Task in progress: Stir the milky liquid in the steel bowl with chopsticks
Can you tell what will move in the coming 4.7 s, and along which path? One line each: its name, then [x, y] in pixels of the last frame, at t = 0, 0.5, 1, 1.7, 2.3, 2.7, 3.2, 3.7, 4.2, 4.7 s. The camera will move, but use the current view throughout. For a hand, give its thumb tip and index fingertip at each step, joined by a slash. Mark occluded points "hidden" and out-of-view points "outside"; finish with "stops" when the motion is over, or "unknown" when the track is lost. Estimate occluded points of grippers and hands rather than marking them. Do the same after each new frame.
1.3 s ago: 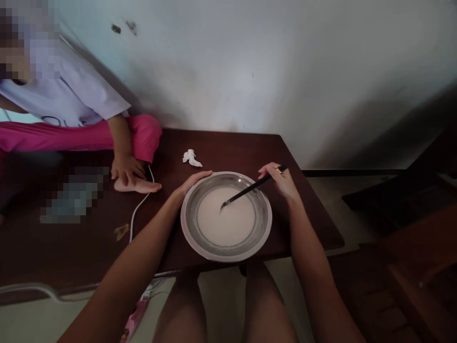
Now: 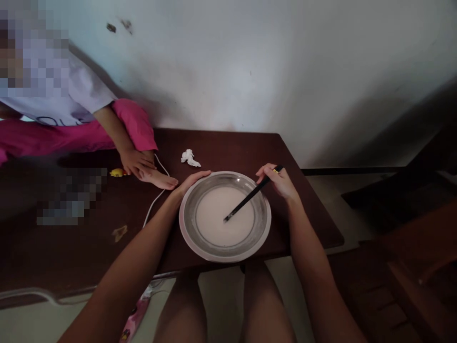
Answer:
pair of black chopsticks: [253, 193] [257, 181] [262, 190] [263, 187] [254, 185] [255, 182] [264, 182] [262, 193] [252, 198] [252, 190]
right hand: [266, 167]/[259, 173] [270, 163]/[263, 170] [269, 165]/[263, 173] [270, 163]/[264, 170] [267, 165]/[259, 171] [268, 164]/[261, 169] [273, 162]/[267, 167] [268, 167]/[261, 173] [262, 172]/[255, 178] [263, 169]/[257, 174]

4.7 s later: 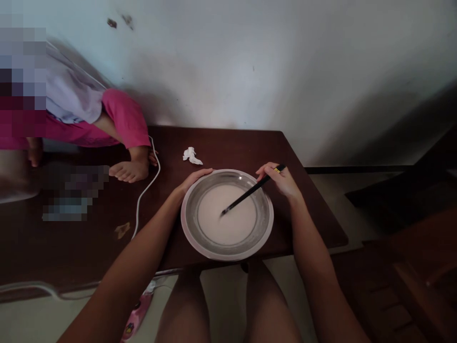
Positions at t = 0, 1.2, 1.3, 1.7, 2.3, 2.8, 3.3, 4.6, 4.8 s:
pair of black chopsticks: [253, 189] [254, 190] [260, 181] [252, 183] [265, 183] [260, 190] [255, 186] [263, 180] [257, 191]
right hand: [266, 167]/[259, 172] [266, 166]/[258, 173] [272, 161]/[265, 168] [266, 165]/[258, 171] [274, 160]/[267, 167] [269, 164]/[261, 171] [269, 164]/[261, 168] [275, 159]/[267, 164] [269, 165]/[261, 171]

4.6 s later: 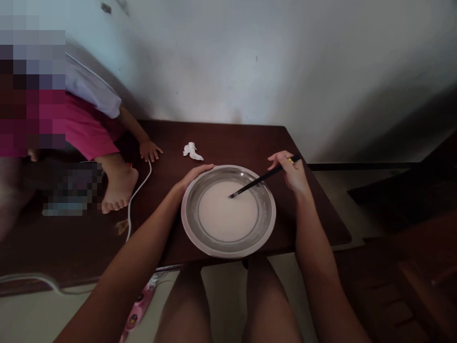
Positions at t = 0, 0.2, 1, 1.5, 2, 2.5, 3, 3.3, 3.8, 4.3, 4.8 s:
pair of black chopsticks: [265, 176] [259, 188] [258, 187] [262, 175] [264, 186] [258, 184] [255, 178] [260, 187] [259, 176] [269, 177] [255, 187]
left hand: [213, 168]/[224, 169] [213, 167]/[224, 169] [213, 168]/[224, 170] [214, 167]/[223, 171] [200, 159]/[208, 161] [171, 200]/[178, 181] [170, 216]/[182, 199] [180, 187]/[186, 177] [213, 159]/[223, 160] [216, 166]/[223, 171] [215, 168]/[224, 170]
right hand: [278, 155]/[269, 160] [272, 161]/[263, 167] [272, 161]/[263, 166] [276, 157]/[268, 161] [274, 160]/[265, 165] [270, 161]/[261, 166] [270, 161]/[263, 165] [272, 161]/[263, 167] [274, 158]/[266, 163] [280, 154]/[271, 161] [269, 162]/[261, 168]

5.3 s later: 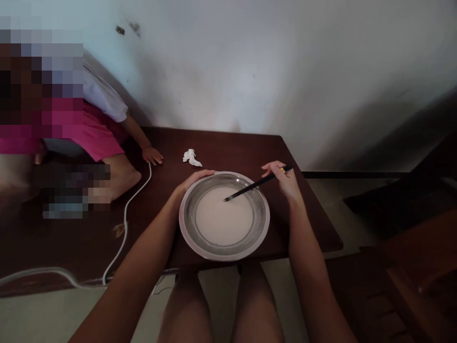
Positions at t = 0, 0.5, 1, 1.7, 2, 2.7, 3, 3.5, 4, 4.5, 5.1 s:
pair of black chopsticks: [258, 183] [261, 191] [252, 188] [250, 191] [253, 194] [252, 194] [254, 195] [253, 188] [260, 194] [259, 190] [265, 196]
right hand: [270, 165]/[262, 169] [270, 166]/[262, 172] [267, 168]/[259, 172] [263, 171]/[256, 175] [265, 170]/[258, 175] [263, 170]/[256, 176] [263, 171]/[257, 177] [265, 169]/[259, 175] [267, 169]/[261, 177] [272, 166]/[265, 174] [275, 167]/[267, 175]

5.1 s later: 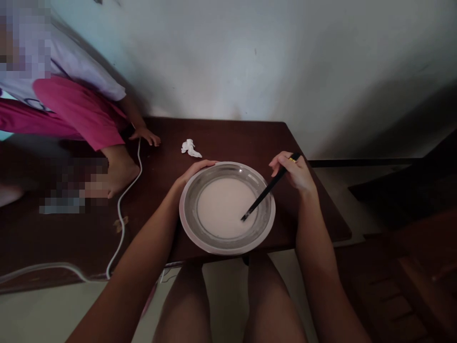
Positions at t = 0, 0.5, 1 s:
pair of black chopsticks: [271, 186] [275, 175] [263, 185]
right hand: [281, 154]/[273, 163] [285, 151]/[276, 159] [272, 158]/[263, 164]

